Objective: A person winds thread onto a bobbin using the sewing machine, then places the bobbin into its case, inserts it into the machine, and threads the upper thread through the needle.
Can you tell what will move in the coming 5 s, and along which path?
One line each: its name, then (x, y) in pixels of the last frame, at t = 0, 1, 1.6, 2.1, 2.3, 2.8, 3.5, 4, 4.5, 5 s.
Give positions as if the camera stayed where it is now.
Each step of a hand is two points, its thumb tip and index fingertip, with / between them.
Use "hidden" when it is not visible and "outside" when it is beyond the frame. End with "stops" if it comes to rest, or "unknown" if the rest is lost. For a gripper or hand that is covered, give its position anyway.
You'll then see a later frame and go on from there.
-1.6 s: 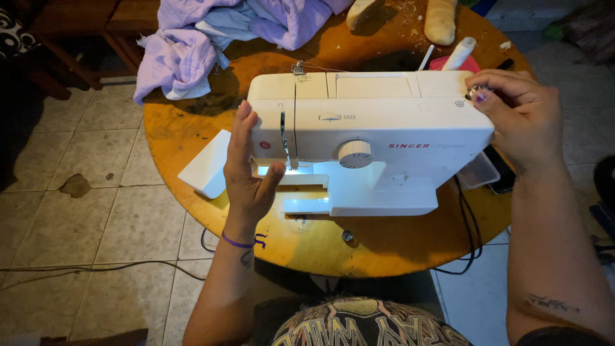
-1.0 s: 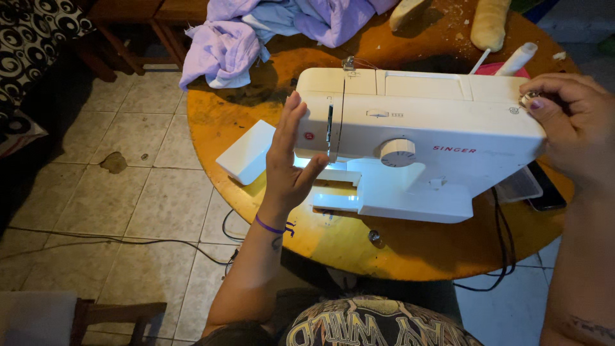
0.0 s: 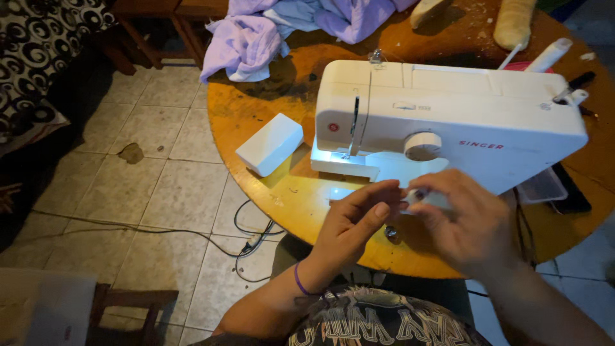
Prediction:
small metal bobbin: (416, 196) hidden hidden hidden hidden (381, 233) hidden hidden (396, 222) (401, 230)
white sewing thread: hidden hidden (363, 221) (370, 206) hidden hidden hidden hidden hidden hidden
left hand: (384, 209)/(395, 185) (340, 239)/(356, 241) (353, 230)/(361, 239) (352, 213)/(342, 220) (357, 205)/(372, 190) (364, 219)/(394, 188) (387, 222)/(398, 191) (391, 222)/(398, 190) (391, 223)/(394, 214) (401, 236)/(408, 224)
right hand: (414, 208)/(412, 188) (363, 224)/(347, 221) (372, 213)/(361, 221) (387, 205)/(394, 220) (403, 208)/(384, 213) (395, 225)/(389, 217) (404, 219)/(395, 212) (403, 220)/(397, 219) (415, 213)/(408, 211) (414, 210)/(408, 213)

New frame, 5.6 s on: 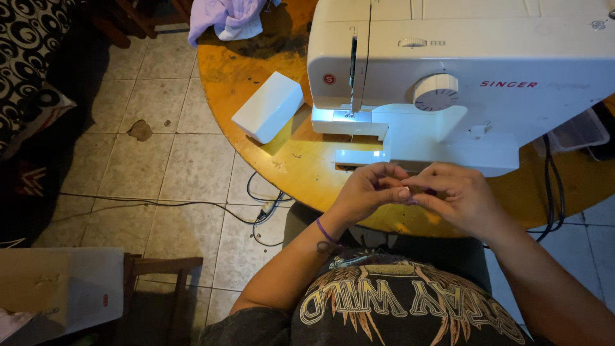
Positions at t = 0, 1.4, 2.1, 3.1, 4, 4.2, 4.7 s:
metal bobbin case: hidden (392, 175) (383, 171) (385, 177) (387, 170) (384, 168) (384, 165)
left hand: (405, 194)/(405, 179) (395, 189)/(391, 164) (389, 187)/(383, 162) (374, 179)/(393, 167) (386, 178)/(386, 159) (386, 174)/(386, 157) (384, 168)/(385, 153)
right hand: (411, 199)/(401, 182) (402, 191)/(382, 163) (405, 178)/(393, 171) (436, 190)/(430, 191) (439, 208)/(428, 211) (428, 212)/(420, 214) (426, 225)/(416, 227)

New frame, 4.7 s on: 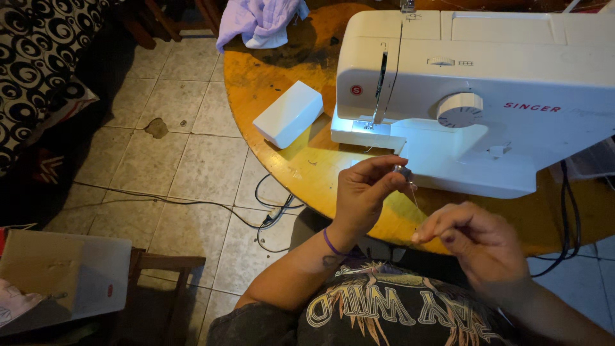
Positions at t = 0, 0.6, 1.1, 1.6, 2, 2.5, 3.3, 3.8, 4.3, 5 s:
metal bobbin case: (404, 174) (409, 179) (390, 177) (391, 184) (386, 181) (378, 178) (337, 172) (339, 159) (360, 141) (366, 141)
white hinged bobbin cover: (363, 139) (363, 139) (363, 139) (363, 139) (363, 139) (363, 139) (360, 138) (352, 152) (362, 151) (362, 151)
left hand: (404, 177)/(405, 163) (416, 194)/(409, 171) (391, 189)/(380, 168) (395, 195)/(381, 180) (392, 192)/(385, 187) (383, 188)/(376, 183) (339, 177)/(332, 179) (342, 167)/(336, 168) (361, 146)/(358, 146) (359, 140)/(358, 142)
right hand: (446, 235)/(435, 235) (474, 223)/(460, 215) (421, 219)/(413, 207) (396, 188)/(393, 178) (391, 184)/(392, 173) (383, 180)/(382, 171) (338, 161)/(321, 129) (341, 168)/(317, 145) (350, 191)/(353, 182) (350, 193)/(358, 187)

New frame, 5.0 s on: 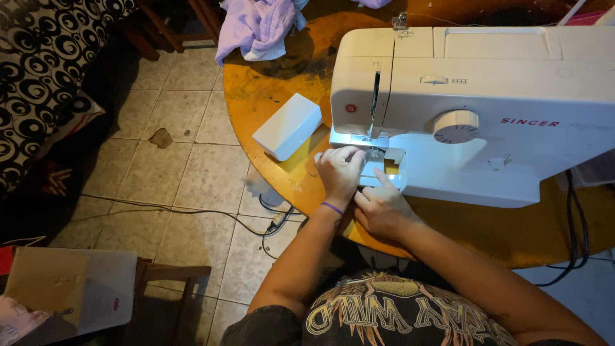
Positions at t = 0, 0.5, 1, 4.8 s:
left hand: (361, 152)/(359, 154) (346, 159)/(346, 154) (363, 163)/(369, 181) unknown
right hand: (352, 206)/(360, 200) (369, 227)/(369, 219) (406, 221)/(396, 211) unknown

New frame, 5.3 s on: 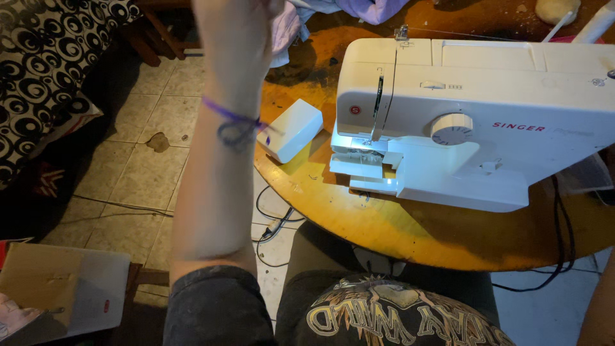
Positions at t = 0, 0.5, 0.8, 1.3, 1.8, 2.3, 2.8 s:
white sewing thread: (452, 34) (391, 171) (371, 216) (374, 140) (377, 142) stops
left hand: outside/(233, 4) (333, 271)/(327, 270) (366, 221)/(357, 223) (354, 146)/(346, 154) (359, 144)/(353, 154) (359, 146)/(352, 156) (362, 146)/(357, 158)

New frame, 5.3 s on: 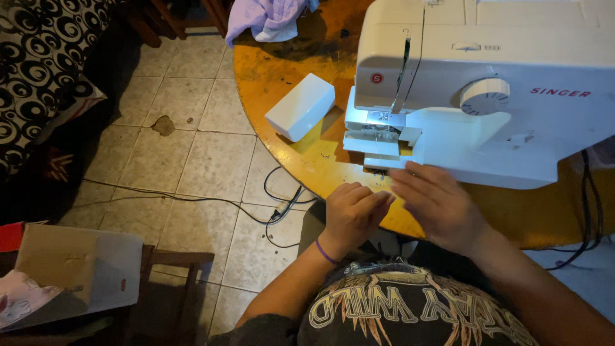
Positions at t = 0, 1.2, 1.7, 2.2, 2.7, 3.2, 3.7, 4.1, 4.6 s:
white sewing thread: (393, 195) (406, 204) (407, 199) (399, 192) (384, 172) (378, 151) (384, 127) stops
left hand: (388, 195)/(386, 200) (397, 207)/(395, 193) (383, 192)/(384, 186) (400, 188)/(395, 189) (373, 168)/(373, 167) (376, 147)/(375, 147) (369, 114)/(360, 117) (369, 115)/(361, 121) (370, 116)/(360, 123)
right hand: (409, 199)/(396, 190) (412, 206)/(407, 203) (412, 200)/(410, 200) (402, 192)/(400, 191) (394, 174)/(391, 174) (380, 153)/(385, 153) (385, 126)/(394, 142) (392, 121)/(396, 133) (396, 121)/(398, 132)

